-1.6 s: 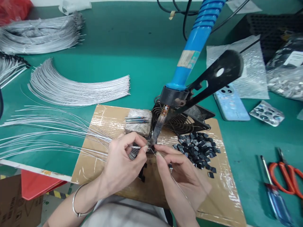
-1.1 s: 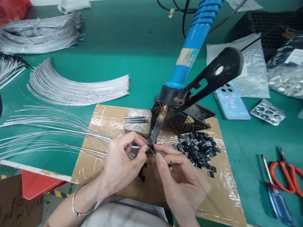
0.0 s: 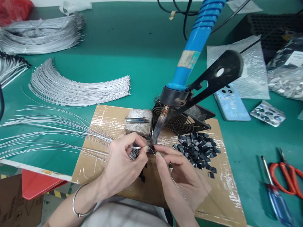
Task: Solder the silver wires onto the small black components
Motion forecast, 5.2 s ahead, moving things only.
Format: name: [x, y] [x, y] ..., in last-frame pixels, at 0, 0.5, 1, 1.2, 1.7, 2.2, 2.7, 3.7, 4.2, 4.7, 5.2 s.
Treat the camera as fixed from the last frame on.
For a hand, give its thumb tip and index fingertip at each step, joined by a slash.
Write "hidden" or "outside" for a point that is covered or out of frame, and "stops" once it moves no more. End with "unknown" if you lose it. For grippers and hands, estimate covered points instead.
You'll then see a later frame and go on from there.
small black component: [152, 149] [152, 149] [152, 149] [152, 149] [152, 149] [152, 149] [152, 149] [152, 150] [149, 153] [150, 155] [151, 156]
left hand: [145, 147]/[146, 153] [144, 147]/[145, 153] [144, 147]/[145, 154] [143, 148]/[145, 154] [143, 148]/[145, 154] [142, 148]/[145, 154] [142, 149]/[146, 154] [142, 149]/[146, 154] [141, 151]/[141, 157] [139, 154]/[140, 158] [142, 155]/[142, 159]

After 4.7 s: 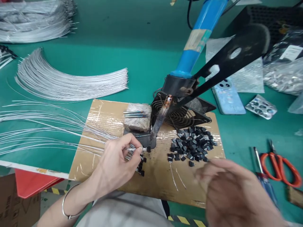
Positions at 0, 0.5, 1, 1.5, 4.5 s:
red-handled scissors: [277, 164] [277, 164] [277, 164] [277, 164] [173, 196]
thin solder wire: hidden hidden [177, 178] [177, 179] [167, 191]
left hand: [138, 149]/[139, 153] [141, 149]/[141, 154] [141, 151]/[144, 158] [142, 154]/[146, 160] [140, 156]/[145, 163]

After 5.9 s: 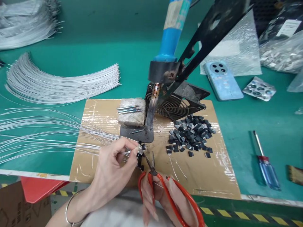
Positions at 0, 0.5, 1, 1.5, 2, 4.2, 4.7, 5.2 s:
red-handled scissors: [163, 189] [204, 190] [242, 190] [160, 193] [163, 193] hidden hidden [301, 141]
thin solder wire: [160, 185] [166, 191] [173, 197] [180, 203] [184, 203] hidden hidden [170, 190]
silver wire strands: hidden hidden hidden hidden hidden hidden [49, 103] [53, 147]
left hand: [135, 149]/[138, 156] [135, 150]/[137, 158] [134, 152]/[137, 159] [134, 155]/[139, 161] [134, 153]/[138, 158] [92, 101]/[90, 93] [73, 95]/[74, 93] [95, 160]/[92, 165]

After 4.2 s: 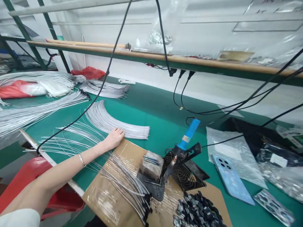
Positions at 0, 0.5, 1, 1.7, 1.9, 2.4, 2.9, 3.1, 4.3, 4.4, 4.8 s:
silver wire strands: hidden [110, 129] [111, 156] [111, 163] [111, 163] [116, 165] [117, 165] [118, 166] [120, 165] stops
left hand: [128, 138]/[129, 133] [124, 131]/[124, 130] [128, 180]/[121, 183] [128, 183]/[121, 188] [130, 185]/[127, 187] [151, 201]/[147, 207] [151, 196]/[150, 202] [153, 199]/[152, 204] [154, 200]/[150, 205] [153, 199]/[150, 206] [152, 201]/[149, 208]

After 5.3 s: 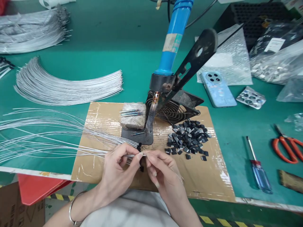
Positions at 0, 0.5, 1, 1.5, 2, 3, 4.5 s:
thin solder wire: [176, 174] [175, 173] [177, 175] [178, 175] [178, 173] [202, 179] [176, 169]
small black component: hidden hidden hidden hidden [168, 150] [167, 150] [147, 152]
left hand: [138, 153]/[138, 161] [138, 151]/[137, 156] [138, 152]/[138, 158] [138, 152]/[140, 159] [139, 153]/[139, 161] [138, 151]/[139, 153] [140, 152]/[141, 159]
right hand: [148, 155]/[144, 158] [151, 153]/[143, 151] [147, 155]/[145, 156] [148, 154]/[146, 157] [150, 155]/[147, 158] [173, 153]/[170, 148] [149, 147]/[149, 151]

